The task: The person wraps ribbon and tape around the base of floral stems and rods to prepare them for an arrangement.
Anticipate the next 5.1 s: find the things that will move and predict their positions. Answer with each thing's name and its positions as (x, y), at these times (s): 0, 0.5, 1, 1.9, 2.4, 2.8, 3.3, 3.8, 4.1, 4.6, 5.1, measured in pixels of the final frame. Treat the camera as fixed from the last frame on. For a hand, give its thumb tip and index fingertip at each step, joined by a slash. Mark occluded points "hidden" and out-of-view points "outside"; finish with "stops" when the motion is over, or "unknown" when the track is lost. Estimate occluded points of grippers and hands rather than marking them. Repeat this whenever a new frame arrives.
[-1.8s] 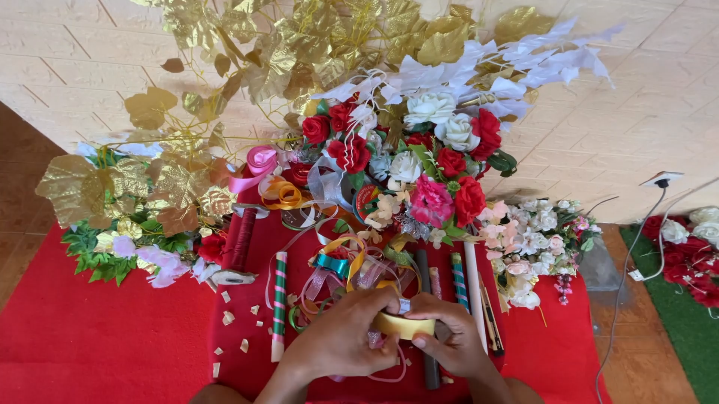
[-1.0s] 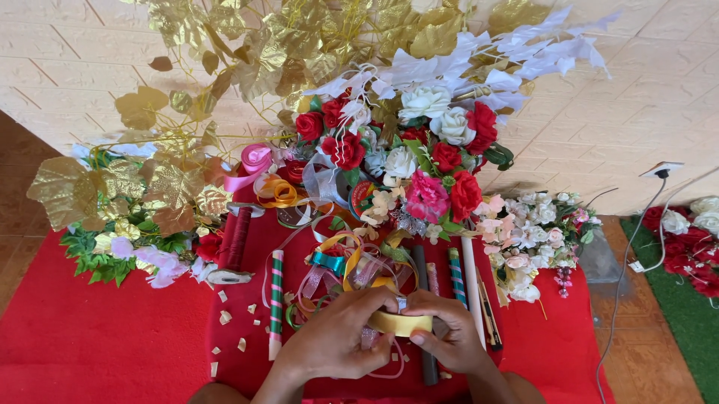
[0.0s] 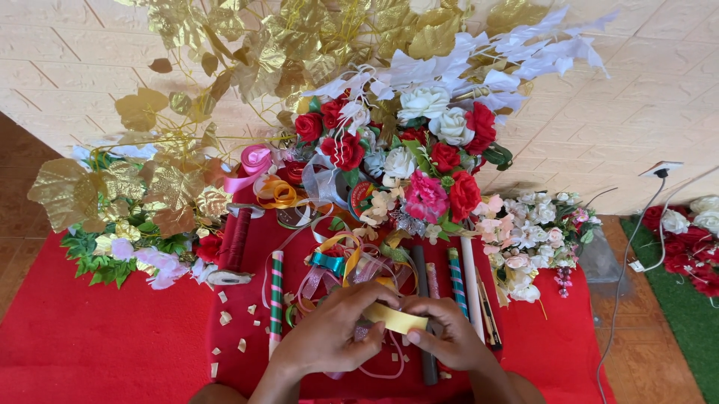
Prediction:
yellow tape roll: (397, 316) (418, 278) (415, 278) (411, 278) (413, 277) (409, 279) (410, 278) (407, 289) (408, 290) (407, 292) (400, 308)
left hand: (384, 326)/(400, 308) (402, 300)/(400, 289) (397, 297)/(397, 292) (393, 298)/(392, 290) (394, 297)/(395, 282) (392, 294)/(391, 281) (397, 294)/(397, 280) (387, 288)/(390, 283) (387, 288)/(390, 283) (386, 288)/(389, 284) (383, 350)/(397, 299)
right hand: (406, 331)/(398, 324) (411, 306)/(413, 293) (405, 307)/(408, 294) (400, 306)/(404, 293) (400, 303)/(404, 292) (396, 305)/(403, 292) (395, 304)/(403, 292) (399, 310)/(402, 302) (401, 310)/(405, 306) (404, 311)/(404, 297) (411, 308)/(403, 299)

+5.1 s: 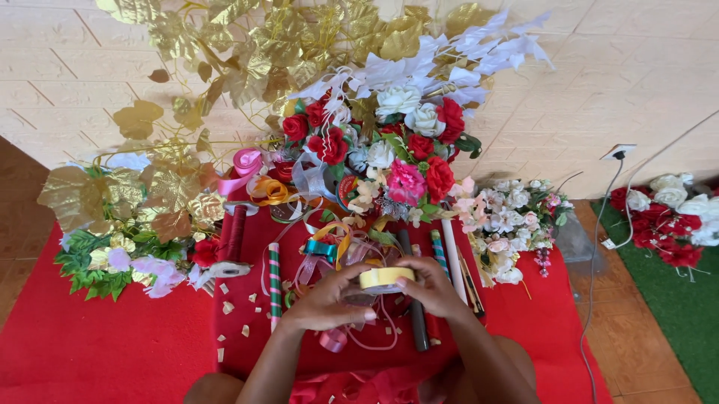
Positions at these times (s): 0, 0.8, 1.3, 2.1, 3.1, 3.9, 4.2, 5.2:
yellow tape roll: (386, 279) (258, 250) (280, 247) (322, 244) (329, 246) (321, 240) stops
yellow utility knife: (471, 286) (471, 286) (473, 286) (369, 216) (380, 237) (353, 255) stops
left hand: (373, 315)/(383, 272) (266, 260)/(265, 256) (299, 266)/(300, 261) (315, 257)/(342, 259) (307, 251)/(342, 267) (323, 255)/(333, 267) (316, 256)/(320, 277) (328, 255)/(328, 270)
right hand: (397, 280)/(389, 274) (470, 290)/(478, 279) (475, 279)/(483, 279) (396, 236)/(382, 212) (392, 264)/(378, 255) (372, 279)/(367, 259) stops

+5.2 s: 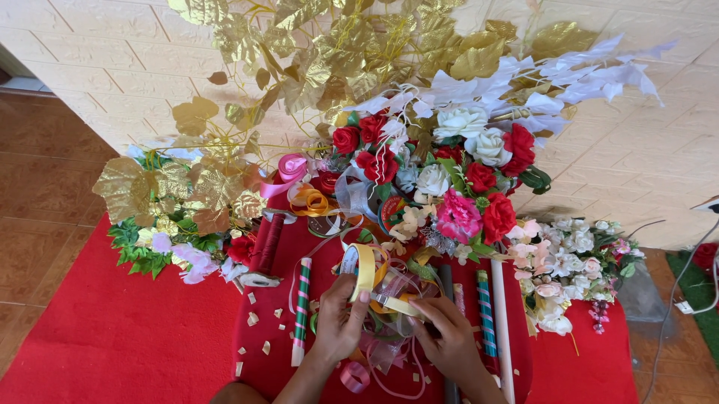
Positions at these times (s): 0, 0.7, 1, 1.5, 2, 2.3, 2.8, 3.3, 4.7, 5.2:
yellow tape roll: (359, 270) (361, 271) (360, 271) (361, 271) (362, 271) (358, 269) (359, 269) (332, 258) (364, 279) (392, 298)
yellow utility knife: (401, 306) (399, 307) (399, 307) (398, 307) (395, 307) (395, 308) (395, 308) (444, 291) (516, 344) (516, 344)
left hand: (365, 291)/(363, 304) (364, 291)/(370, 301) (362, 293)/(370, 302) (360, 293)/(369, 300) (362, 292)/(376, 273) (355, 289)/(371, 268) (357, 290)/(371, 290) (326, 276)/(348, 277) (368, 300)/(369, 303) (395, 327)/(414, 312)
right hand: (412, 319)/(411, 298) (412, 320)/(410, 298) (411, 320)/(411, 298) (411, 320)/(410, 299) (409, 323)/(409, 301) (409, 323)/(409, 302) (409, 324)/(410, 303) (444, 309)/(454, 284) (502, 313)/(503, 303) (410, 320)/(408, 308)

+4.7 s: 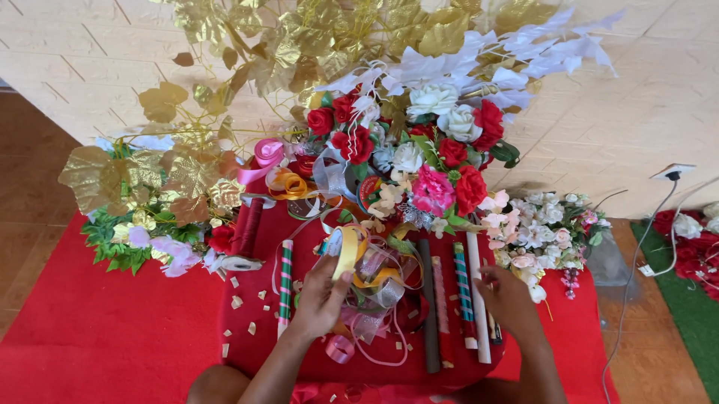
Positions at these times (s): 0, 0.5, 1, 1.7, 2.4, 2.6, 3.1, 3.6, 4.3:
yellow tape roll: (342, 252) (370, 269) (363, 266) (321, 248) (282, 310) (242, 335) stops
small cut piece of tape: hidden hidden hidden (416, 267) (432, 266) (426, 268) (419, 270) (427, 266) (441, 265)
left hand: (347, 272)/(349, 277) (374, 295)/(392, 282) (378, 297)/(374, 295) (341, 274)/(337, 254) (280, 311)/(287, 294) (244, 318)/(254, 310) (237, 317)/(246, 316) (310, 282)/(309, 274) (311, 269)/(316, 263)
right hand: (477, 280)/(478, 272) (389, 291)/(387, 280) (387, 290)/(383, 284) (426, 275)/(424, 273) (441, 273)/(441, 270) (436, 277)/(435, 272) (427, 279)/(426, 274) (436, 274)/(435, 270) (449, 272)/(446, 268)

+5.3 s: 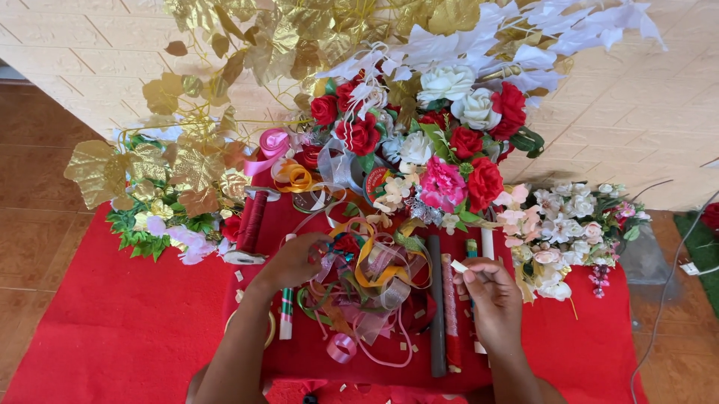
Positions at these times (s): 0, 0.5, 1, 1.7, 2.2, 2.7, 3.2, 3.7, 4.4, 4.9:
small cut piece of tape: (458, 266) (458, 267) (458, 269) (455, 266) (460, 258) (508, 248) (501, 249) (489, 243) (491, 252) (484, 253)
narrow sheer pale ribbon: hidden hidden hidden hidden (382, 221) (444, 175) (332, 142) (320, 189) hidden hidden
wide sheer silver ribbon: (394, 294) (394, 294) (394, 294) (394, 294) (394, 294) (394, 294) (394, 294) (394, 294) (392, 295) (362, 257)
tangled bunch of colorful ribbons: (362, 281) (362, 281) (361, 281) (375, 288) (364, 280) (363, 282) (363, 282) (363, 282) (372, 278) (366, 283)
left hand: (320, 266)/(332, 241) (327, 267)/(329, 267) (318, 269)/(333, 264) (375, 265)/(385, 255) (389, 256)/(396, 250) (415, 145)/(433, 140) (280, 42)/(286, 54) (281, 124)/(282, 124) (381, 308)/(378, 280) (362, 271)/(360, 251)
right hand: (469, 276)/(467, 271) (468, 276)/(468, 272) (467, 279)/(467, 273) (464, 273)/(462, 268) (468, 267)/(464, 263) (517, 257)/(514, 257) (510, 259)/(510, 260) (497, 254)/(498, 254) (499, 260)/(501, 259) (493, 262)/(496, 261)

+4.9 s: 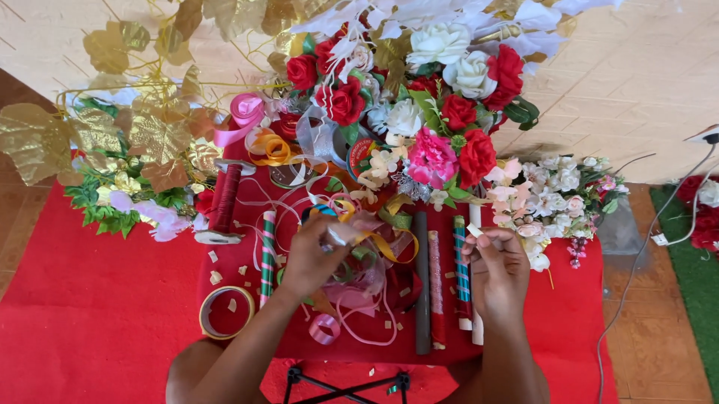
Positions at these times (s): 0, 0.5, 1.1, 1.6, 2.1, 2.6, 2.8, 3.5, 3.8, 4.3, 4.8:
small cut piece of tape: (474, 230) (477, 233) (477, 235) (479, 232) (478, 233) (476, 235) (465, 241) hidden hidden hidden (373, 345)
wide sheer silver ribbon: (346, 235) (342, 227) (376, 285) (407, 227) (386, 245) (393, 263) (387, 259) (369, 265) stops
left hand: (346, 248)/(344, 227) (324, 223)/(312, 204) (349, 294)/(329, 243) (398, 290)/(402, 249) (368, 257)/(363, 248) (377, 281)/(369, 274) (365, 276)/(366, 259) (321, 261)/(321, 244) (320, 261)/(319, 243) stops
right hand: (483, 239)/(486, 237) (487, 243)/(489, 241) (486, 245)/(487, 242) (487, 241)/(489, 239) (486, 243)/(487, 241) (486, 245)/(484, 243) (473, 251)/(473, 248) (387, 330)/(384, 326) (381, 339)/(381, 335) (378, 346)/(379, 345) (398, 329)/(380, 316)

